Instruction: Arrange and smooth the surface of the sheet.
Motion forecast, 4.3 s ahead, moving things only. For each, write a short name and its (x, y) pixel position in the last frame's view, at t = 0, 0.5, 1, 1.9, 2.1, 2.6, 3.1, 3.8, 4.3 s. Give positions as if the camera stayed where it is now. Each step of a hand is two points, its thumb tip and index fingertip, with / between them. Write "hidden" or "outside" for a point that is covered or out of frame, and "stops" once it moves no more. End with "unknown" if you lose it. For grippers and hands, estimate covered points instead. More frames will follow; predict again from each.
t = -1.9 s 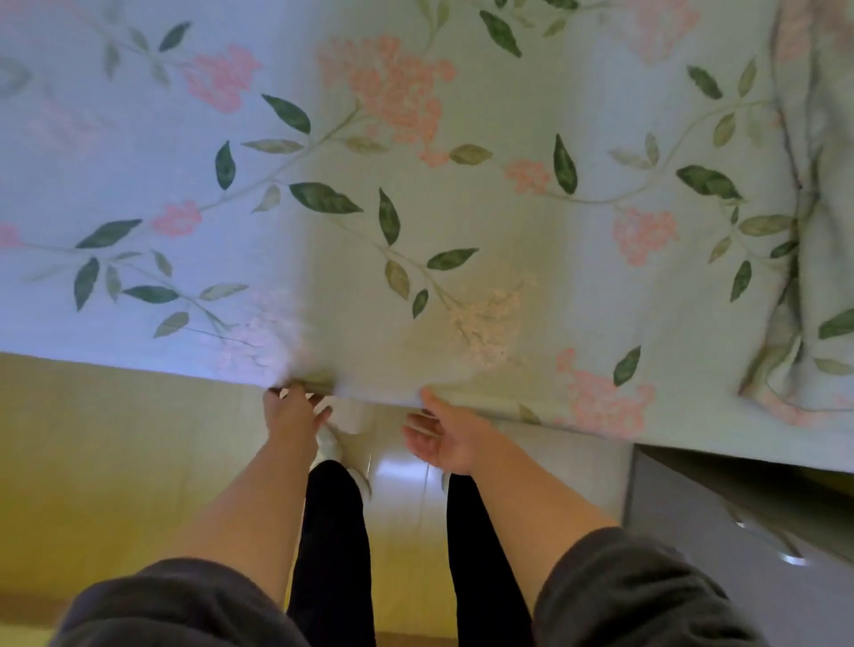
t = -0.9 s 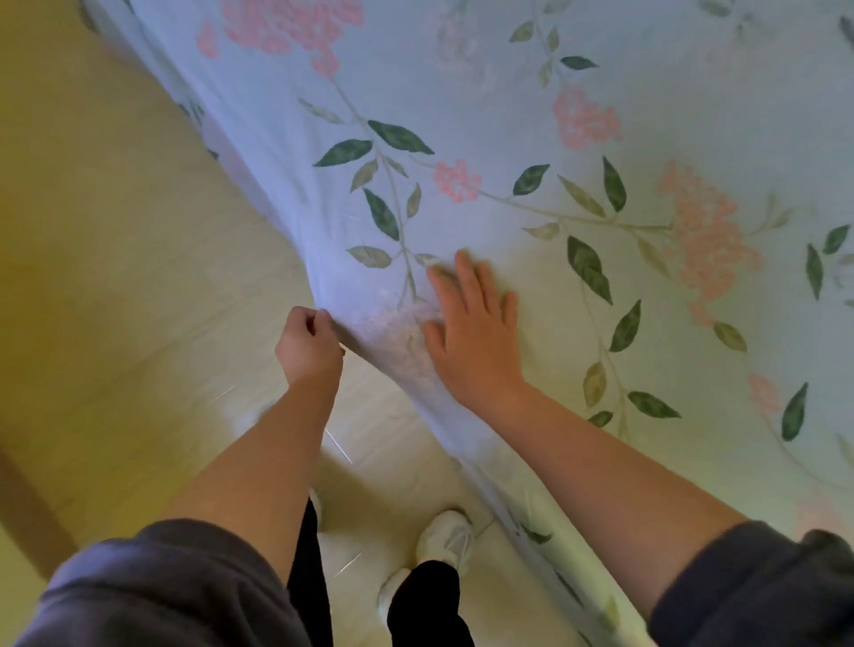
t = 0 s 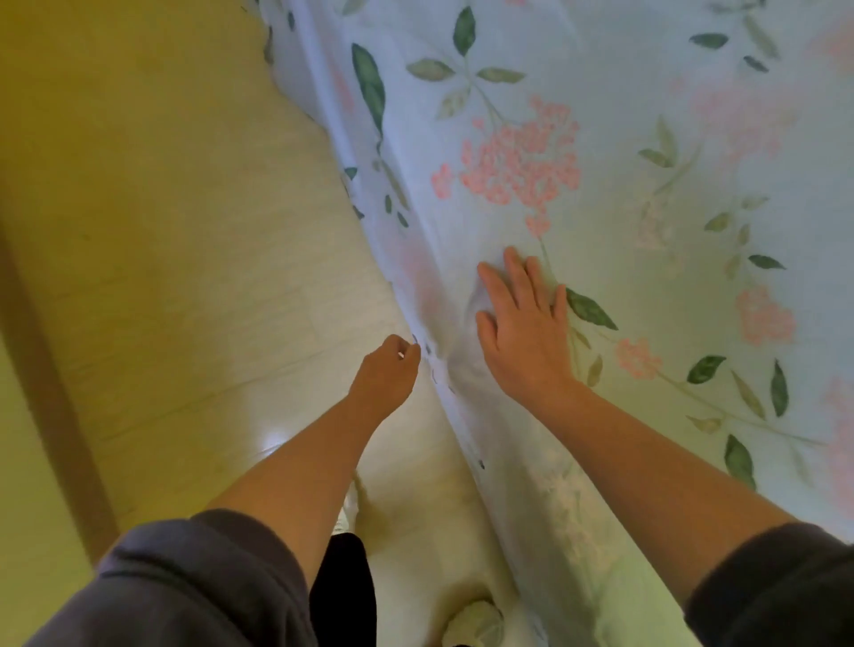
floral bed sheet: (614, 253) (588, 106) (574, 88) outside outside outside outside outside outside
left hand: (414, 346)/(414, 357) (383, 174)/(392, 185) (380, 170)/(385, 174) (334, 56)/(338, 46) (305, 12)/(317, 29) (295, 26)/(317, 53) outside outside outside
right hand: (487, 306)/(487, 262) (463, 155)/(464, 108) (450, 145)/(449, 106) (400, 0)/outside outside outside outside outside outside

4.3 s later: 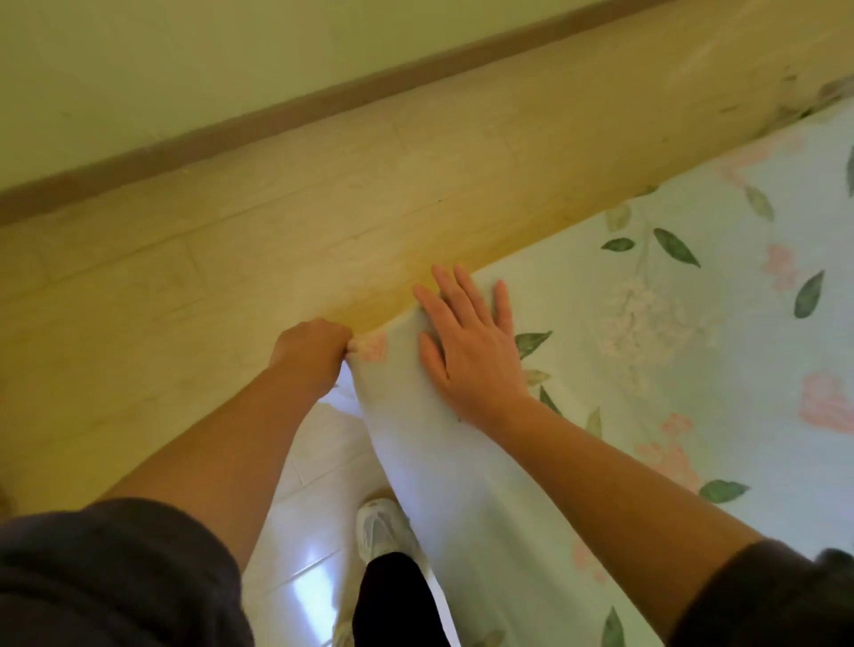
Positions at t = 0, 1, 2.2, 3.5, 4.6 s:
floral bed sheet: (654, 374) (783, 294) outside outside outside
left hand: (323, 350)/(338, 347) (405, 282)/(412, 291) outside/(781, 17) (812, 104)/(797, 117) outside
right hand: (427, 331)/(421, 288) (512, 240)/(523, 218) outside outside outside

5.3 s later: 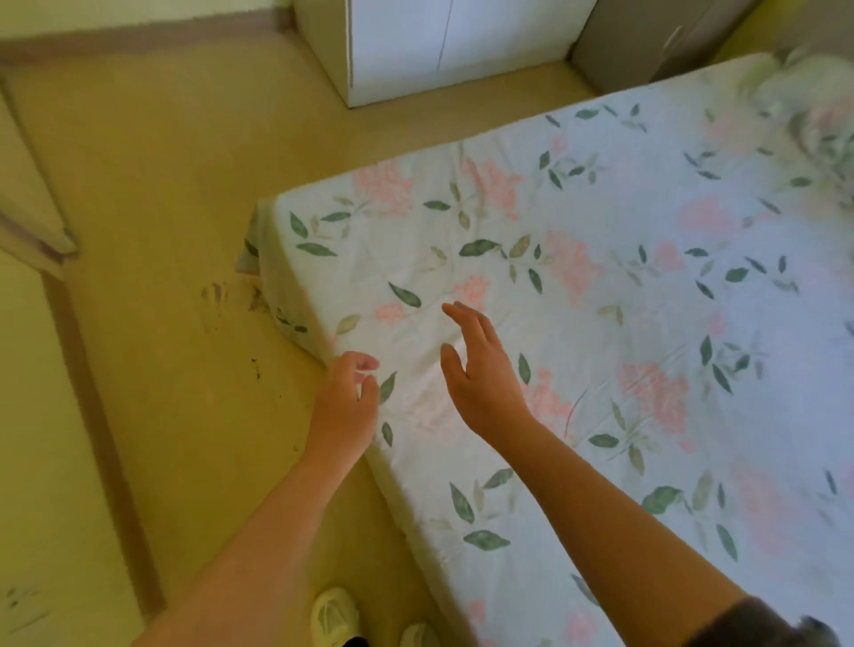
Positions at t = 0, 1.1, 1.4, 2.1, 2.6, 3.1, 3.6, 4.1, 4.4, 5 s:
floral bed sheet: (614, 334) (614, 334) (614, 334) (406, 172) (445, 153) (641, 330) stops
left hand: (367, 373)/(380, 363) (256, 116)/(270, 122) (252, 191)/(260, 179) (253, 203)/(254, 206) (257, 187)/(265, 180) (326, 96)/(337, 91) (469, 7)/outside outside outside outside
right hand: (446, 342)/(445, 302) (327, 84)/(327, 77) (310, 152)/(308, 150) (289, 183)/(286, 190) (302, 172)/(303, 166) (366, 96)/(372, 85) (518, 23)/(537, 5) outside outside unknown

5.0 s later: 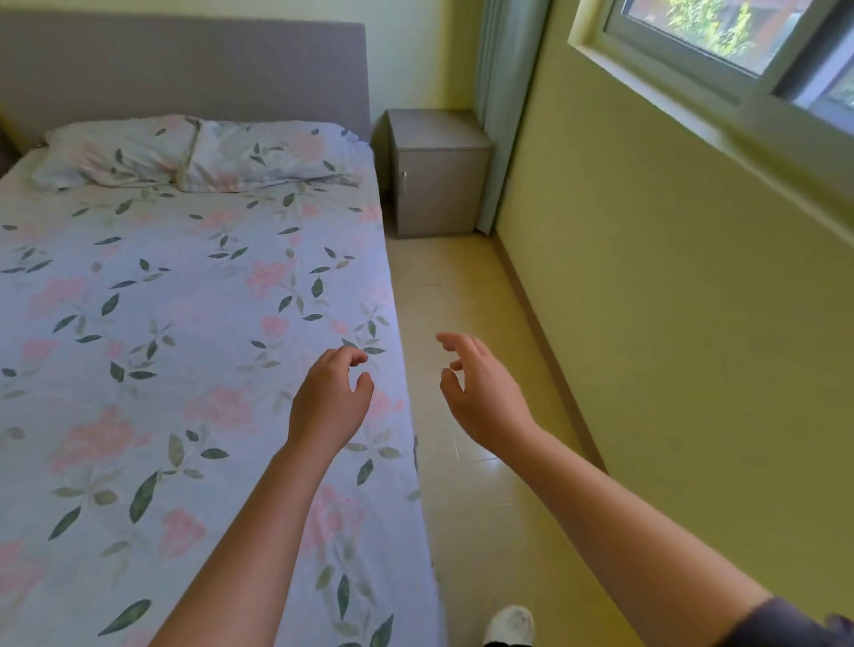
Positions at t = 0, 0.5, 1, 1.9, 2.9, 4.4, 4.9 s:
floral bed sheet: (200, 387) (200, 387) (200, 387) (346, 203) (356, 206) (338, 197) (341, 201)
left hand: (363, 367)/(365, 352) (454, 196)/(454, 193) (411, 165)/(409, 168) (380, 199)/(378, 206) (395, 204)/(392, 215) (382, 173)/(385, 176) (372, 150)/(372, 152)
right hand: (448, 364)/(439, 330) (524, 185)/(516, 174) (460, 153)/(453, 154) (381, 195)/(379, 193) (384, 180)/(383, 185) (372, 151)/(373, 150) (374, 151)/(376, 152)

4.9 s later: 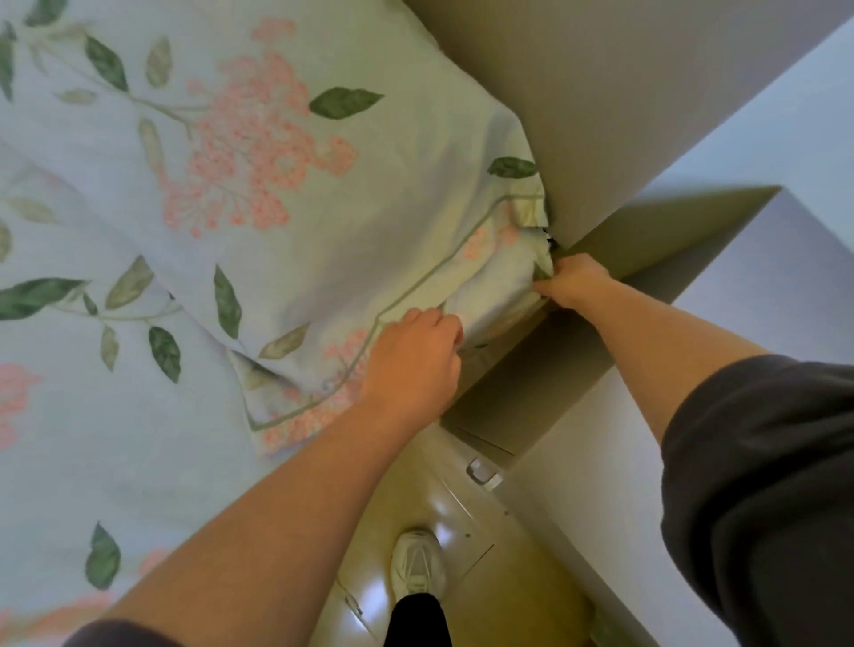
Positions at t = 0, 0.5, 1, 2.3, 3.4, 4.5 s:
floral bed sheet: (113, 427) (98, 447) outside outside outside outside
left hand: (450, 338)/(459, 331) (407, 395)/(444, 339) (244, 593)/(275, 559) outside outside outside
right hand: (536, 283)/(545, 284) (573, 292)/(585, 280) (368, 440)/(367, 417) (224, 560)/(215, 561) outside outside

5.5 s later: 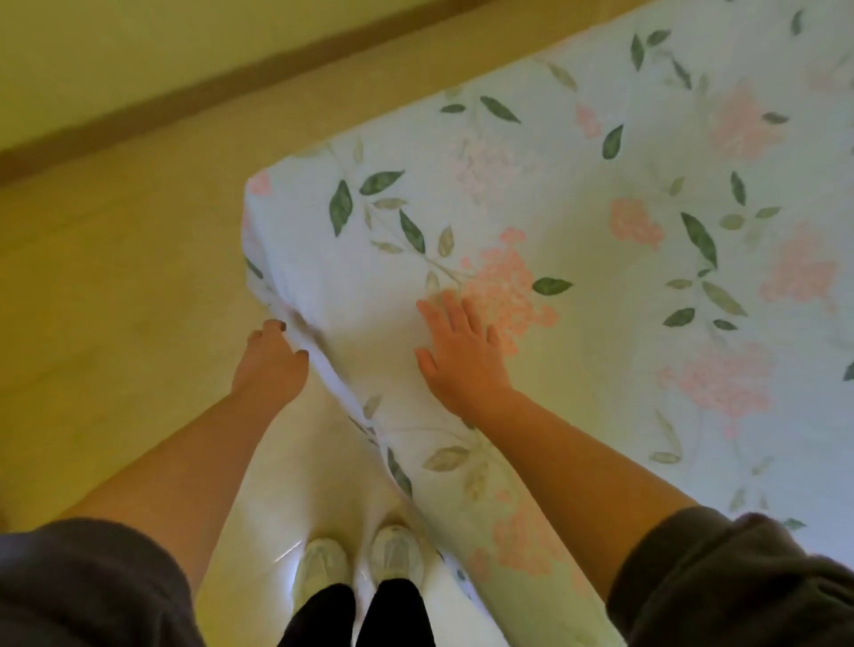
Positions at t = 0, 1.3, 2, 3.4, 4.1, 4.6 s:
floral bed sheet: (600, 280) (536, 119) (720, 378) (720, 378) outside outside
left hand: (301, 348)/(279, 324) (219, 155)/(234, 157) outside/(317, 17) outside outside outside
right hand: (420, 341)/(423, 294) (335, 115)/(346, 86) (450, 30)/(478, 23) (698, 29)/(750, 25) outside outside

